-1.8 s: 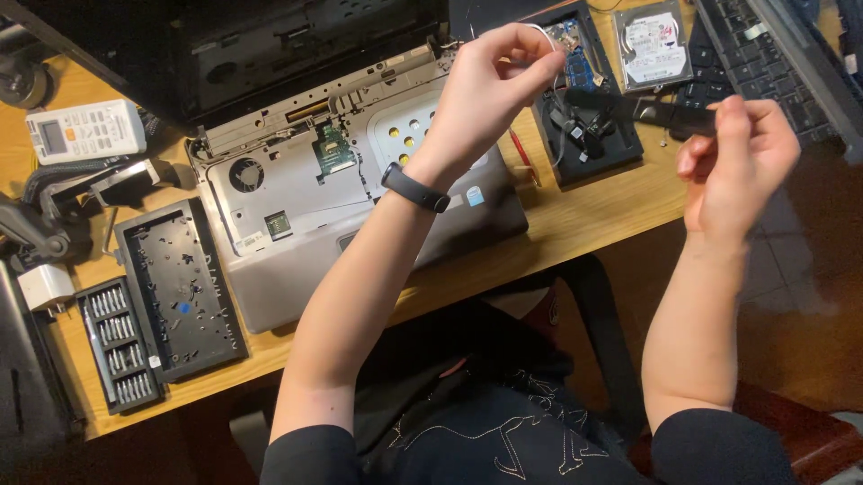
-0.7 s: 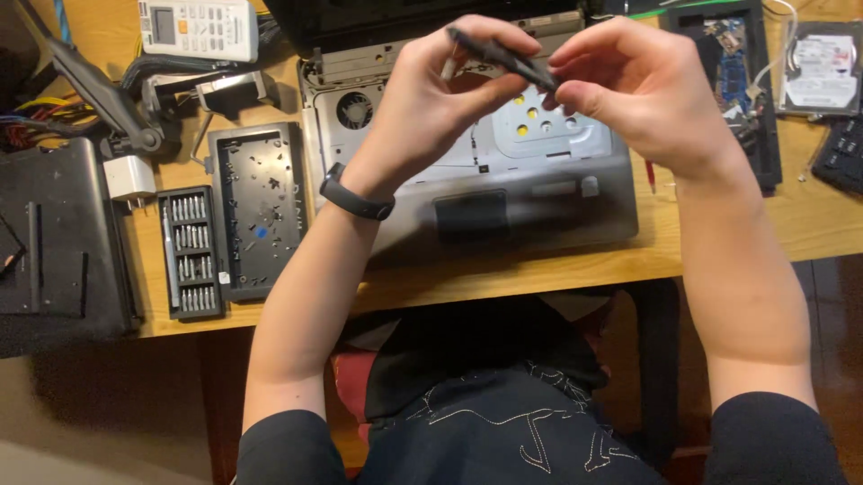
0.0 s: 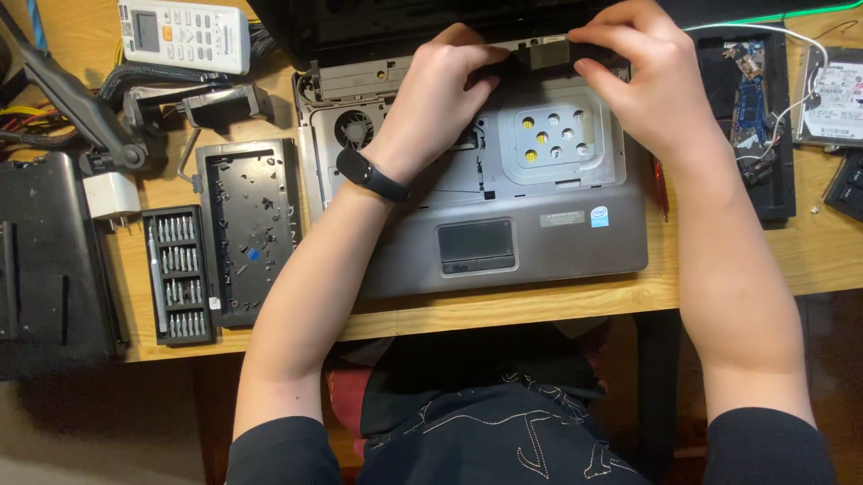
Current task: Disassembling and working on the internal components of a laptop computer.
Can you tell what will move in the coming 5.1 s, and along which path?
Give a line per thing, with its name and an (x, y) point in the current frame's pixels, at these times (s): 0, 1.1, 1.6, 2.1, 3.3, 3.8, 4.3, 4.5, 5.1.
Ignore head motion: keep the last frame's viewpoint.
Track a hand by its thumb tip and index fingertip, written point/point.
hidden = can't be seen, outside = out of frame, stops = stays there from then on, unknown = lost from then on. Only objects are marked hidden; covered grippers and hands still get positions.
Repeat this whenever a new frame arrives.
black laptop speaker bar: (537, 57) (543, 60) (556, 63) (548, 74) (538, 48) stops
left hand: (493, 79)/(504, 52) (476, 87)/(491, 71) (493, 106)/(521, 69) (494, 112)/(509, 79) (379, 300)/(373, 276) (399, 295)/(391, 264) (194, 301)/(169, 290) (165, 311)/(146, 300) (177, 254)/(168, 225)
right hand: (587, 71)/(582, 43) (616, 74)/(614, 57) (682, 56)/(655, 27) (681, 68)/(659, 62) (544, 180)/(546, 169) (530, 117)/(521, 106) (546, 109)/(534, 101) (548, 107)/(544, 101) (536, 146)/(529, 139)

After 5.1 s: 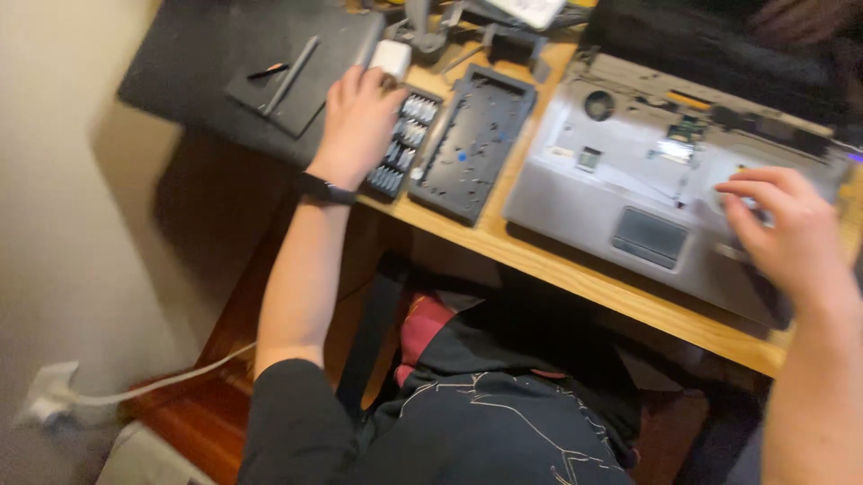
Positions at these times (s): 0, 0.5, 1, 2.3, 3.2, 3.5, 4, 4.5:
gray precision screwdriver: hidden hidden (511, 171) (674, 316) (676, 301) (684, 290) (701, 304) (662, 297)
black screwdriver bit holder: (402, 143) (402, 143) (402, 143) (400, 115) (610, 224) (640, 242) (622, 243) (626, 244)
left hand: (391, 117)/(404, 93) (398, 98)/(403, 82) (495, 160)/(496, 149) (407, 143)/(382, 115) (572, 264)/(575, 224) (604, 289)/(608, 242) (613, 278)/(606, 247) (613, 290)/(605, 242)
right hand: (729, 200)/(726, 192) (733, 214)/(732, 201) (687, 252)/(682, 234) (635, 294)/(645, 289) (618, 280)/(623, 271) (635, 276)/(642, 268) (658, 271)/(668, 260) (640, 266)/(652, 247)

